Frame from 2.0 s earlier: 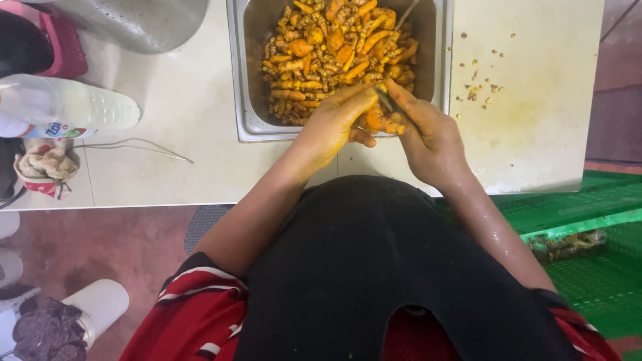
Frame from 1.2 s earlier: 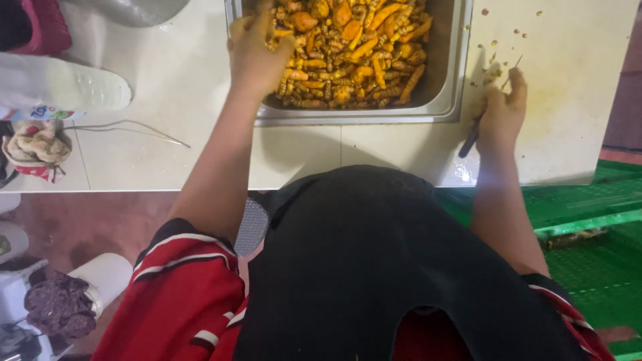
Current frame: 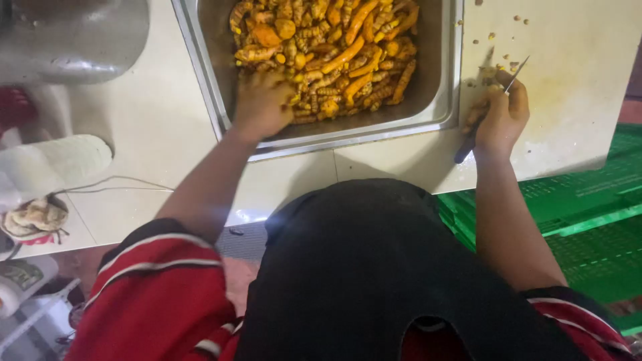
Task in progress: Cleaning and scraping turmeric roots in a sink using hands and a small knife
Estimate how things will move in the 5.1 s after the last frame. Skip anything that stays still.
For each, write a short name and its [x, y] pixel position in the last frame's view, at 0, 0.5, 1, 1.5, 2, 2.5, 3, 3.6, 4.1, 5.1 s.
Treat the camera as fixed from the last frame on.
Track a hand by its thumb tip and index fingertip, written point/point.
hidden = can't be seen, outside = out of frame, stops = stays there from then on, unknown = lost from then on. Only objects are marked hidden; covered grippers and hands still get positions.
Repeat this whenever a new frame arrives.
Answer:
small black-handled knife: [492, 108] [490, 107] [489, 108] [483, 123] [481, 128] [480, 125] [396, 165] [402, 186] [481, 131] [499, 113]
pile of turmeric roots: [326, 55] [313, 56] [315, 48] [315, 48] [315, 48] [315, 48] [315, 48] [315, 48] [315, 48] [320, 54]
short turmeric root: hidden hidden [392, 15] [392, 36] [341, 85] [336, 109] [364, 151] [371, 164] hidden hidden
left hand: [295, 110]/[295, 90] [346, 60]/[365, 48] [389, 13]/[400, 1] [393, 16]/[408, 7] [328, 47]/[335, 95] [336, 80]/[338, 81] [362, 134]/[368, 120] [368, 150]/[380, 134] [333, 117]/[338, 100] [328, 65]/[323, 51]
right hand: [492, 93]/[491, 78] [490, 91]/[488, 81] [490, 91]/[487, 79] [486, 101]/[486, 89] [483, 108]/[483, 93] [485, 103]/[484, 88] [395, 179]/[395, 121] [394, 192]/[381, 149] [486, 107]/[512, 50] [500, 95]/[504, 88]

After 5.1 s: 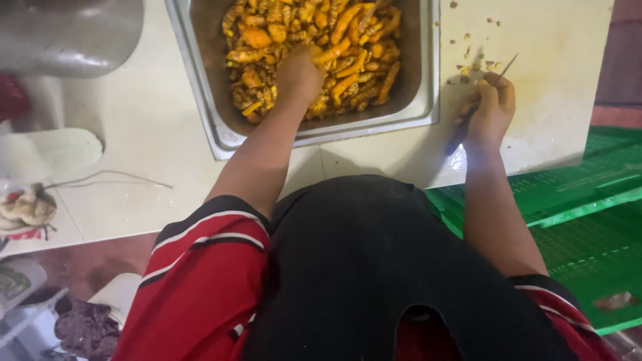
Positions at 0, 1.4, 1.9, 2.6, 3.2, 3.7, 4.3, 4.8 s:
small black-handled knife: [481, 104] [432, 88] [395, 109] [478, 110] [367, 149] [376, 142] [485, 110] [384, 130]
pile of turmeric roots: [311, 52] [299, 81] stops
long ridged turmeric root: hidden [380, 37] [377, 64] [333, 106] [344, 98] [349, 100] [323, 106] [342, 119]
left hand: [319, 62]/[314, 49] [377, 70]/[370, 17] [374, 98]/[371, 50] [332, 83]/[337, 51] [331, 64]/[346, 61] [334, 69]/[345, 55] [307, 63]/[339, 70] [342, 77]/[357, 93]
right hand: [482, 87]/[485, 80] [420, 97]/[434, 40] [390, 120]/[390, 73] [482, 86]/[495, 47] [364, 163]/[353, 113] [368, 149]/[356, 120] [493, 85]/[511, 49] [382, 140]/[381, 82]

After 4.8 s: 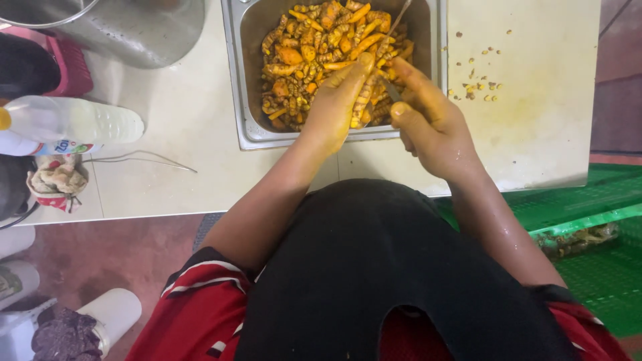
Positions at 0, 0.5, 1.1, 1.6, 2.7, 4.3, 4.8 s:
small black-handled knife: [399, 102] [449, 123] [477, 115] [480, 117] [479, 114] stops
pile of turmeric roots: [331, 62] [331, 62] [335, 69] [337, 69] [334, 74] stops
left hand: [367, 58]/[377, 78] [304, 66]/[305, 67] [326, 89]/[324, 83] [340, 93]/[342, 81] [336, 85]/[335, 79] [411, 7]/[394, 24] unknown
right hand: [398, 108]/[398, 63] [447, 88]/[451, 63] [483, 91]/[472, 86] stops

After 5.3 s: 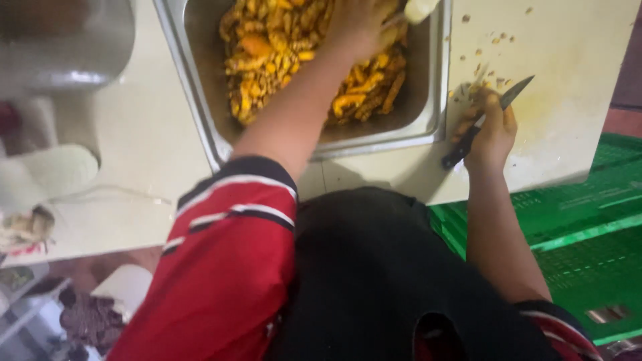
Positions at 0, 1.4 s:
small black-handled knife: [485, 119] [504, 80]
left hand: [395, 31]/[391, 10] [205, 21]/[176, 15]
right hand: [492, 97]/[478, 91] outside

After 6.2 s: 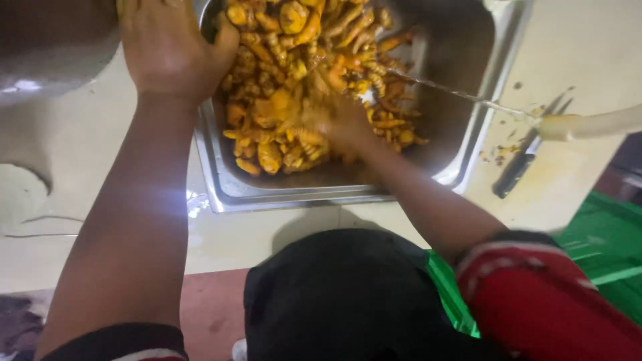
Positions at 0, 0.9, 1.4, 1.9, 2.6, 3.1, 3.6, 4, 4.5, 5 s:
small black-handled knife: [529, 148] [529, 148] [529, 148] [529, 148] [529, 148] [529, 148] [529, 148] [529, 148] [529, 148] [545, 157]
pile of turmeric roots: [311, 90] [319, 83] [308, 89] [316, 93] [321, 94] [321, 94] [321, 94] [321, 94] [321, 90] [332, 114]
left hand: [223, 16]/[187, 14] [224, 12]/outside [224, 15]/outside [232, 18]/[208, 17] [227, 21]/[192, 9] [223, 20]/[206, 14] [222, 17]/[197, 8] [246, 40]/[232, 25] [298, 74]/[300, 65] [500, 87]/[494, 97]
right hand: [317, 109]/[311, 96] [404, 56]/[409, 41] [319, 50]/[318, 34] [446, 86]/[431, 83] outside outside [554, 100]/[578, 89] [479, 92]/[474, 80] [436, 97]/[438, 127] [534, 179]/[556, 163]

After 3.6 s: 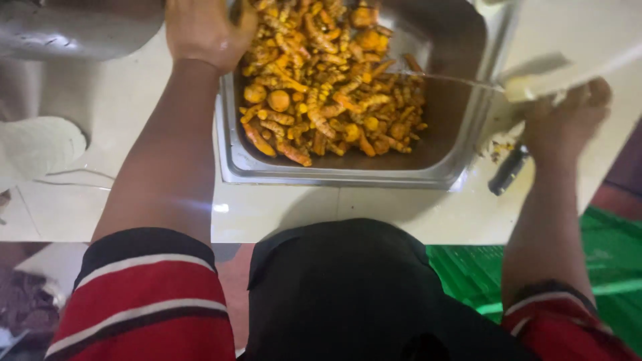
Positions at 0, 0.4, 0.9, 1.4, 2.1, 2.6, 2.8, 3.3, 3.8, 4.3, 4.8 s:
small black-handled knife: [522, 150] [522, 150] [522, 150] [539, 156] [481, 187] [448, 214] [449, 209] [445, 210] [498, 209] [469, 215] [445, 218]
pile of turmeric roots: [329, 85] [329, 85] [332, 84] [338, 96] stops
small turmeric root: hidden hidden hidden [464, 96] [463, 184] [425, 195] [432, 206] [435, 207] [428, 214] [441, 216] [429, 198]
left hand: [251, 6]/outside [268, 23]/[258, 9] [313, 69]/[316, 62] [484, 71]/[481, 83] [458, 191]/[467, 166] [440, 213]/[432, 171] [443, 221]/[438, 186] [440, 223]/[438, 192] [422, 225]/[425, 208] [444, 232]/[444, 208] [439, 219]/[435, 184]
right hand: [546, 101]/[571, 93] [468, 78]/[465, 70] [427, 76]/[430, 107] [525, 172]/[548, 159] [487, 217]/[504, 170] [459, 259]/[454, 202] [454, 255]/[452, 201] [451, 251]/[452, 206] [500, 204]/[526, 158] [470, 248]/[494, 193] [451, 248]/[465, 211]

